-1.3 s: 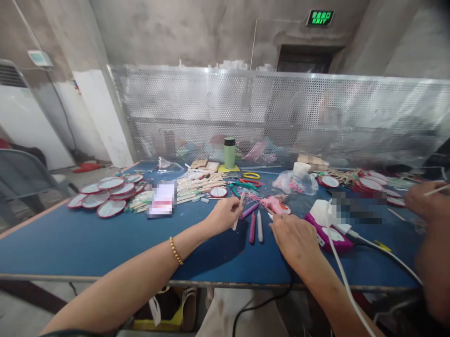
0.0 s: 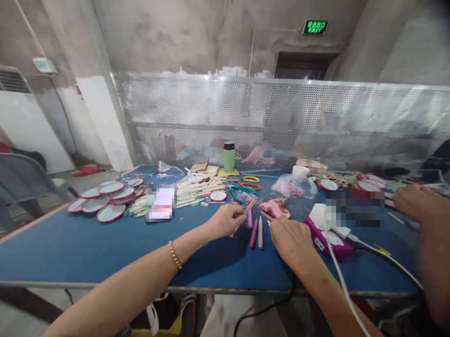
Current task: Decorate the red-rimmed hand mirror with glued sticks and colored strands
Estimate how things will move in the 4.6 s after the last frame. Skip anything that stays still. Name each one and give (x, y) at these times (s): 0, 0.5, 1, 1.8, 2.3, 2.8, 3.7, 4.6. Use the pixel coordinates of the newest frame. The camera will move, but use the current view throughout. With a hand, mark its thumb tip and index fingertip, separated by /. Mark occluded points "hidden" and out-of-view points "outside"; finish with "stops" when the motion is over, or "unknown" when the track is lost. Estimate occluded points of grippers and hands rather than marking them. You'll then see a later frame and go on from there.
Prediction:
wooden craft stick: (245, 213) (242, 212) (240, 212) (241, 218) (244, 220) (243, 219) (247, 227) (245, 229)
white marker with teal end: hidden (267, 233) (267, 233) (267, 233) (267, 233) (268, 236) (282, 207) (275, 215)
left hand: (245, 218)/(246, 227) (246, 213)/(245, 221) (244, 211)/(241, 219) (246, 220)/(245, 219) (248, 220)/(246, 223) (248, 216)/(246, 221) (259, 212)/(254, 230) (259, 214)/(252, 226)
right hand: (276, 225)/(276, 232) (267, 214)/(267, 218) (255, 237)/(249, 234) (258, 205)/(257, 211) (270, 220)/(269, 228) (271, 230)/(270, 240) (268, 200)/(267, 205) (257, 206)/(255, 211)

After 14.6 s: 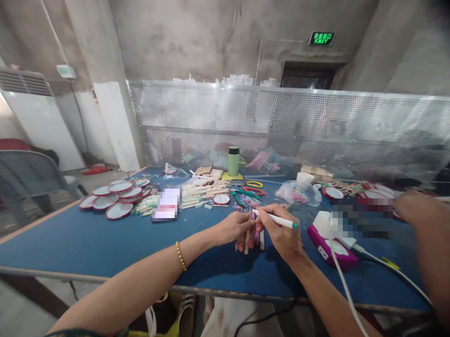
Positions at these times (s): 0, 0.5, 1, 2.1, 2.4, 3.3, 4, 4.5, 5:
right hand: (260, 210)/(257, 216) (260, 210)/(258, 217) (261, 209)/(260, 216) (268, 206)/(264, 215) (268, 206)/(263, 214) (267, 206)/(263, 214) (268, 207)/(264, 209) (267, 206)/(262, 206) (266, 204)/(266, 214)

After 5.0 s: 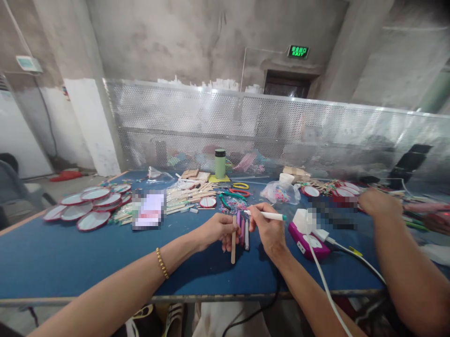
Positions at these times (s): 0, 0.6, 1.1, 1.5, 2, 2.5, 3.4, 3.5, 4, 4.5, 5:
wooden craft stick: (233, 241) (235, 235) (236, 237) (240, 245) stops
white marker with teal end: (266, 215) (266, 213) (265, 220) (268, 225) stops
left hand: (246, 227)/(239, 235) (246, 216)/(242, 228) (247, 217)/(243, 231) (252, 224)/(246, 237) stops
right hand: (249, 205)/(249, 214) (251, 205)/(251, 209) (250, 211)/(250, 217) (250, 214)/(251, 222) (252, 215)/(253, 223) (251, 216)/(253, 224) stops

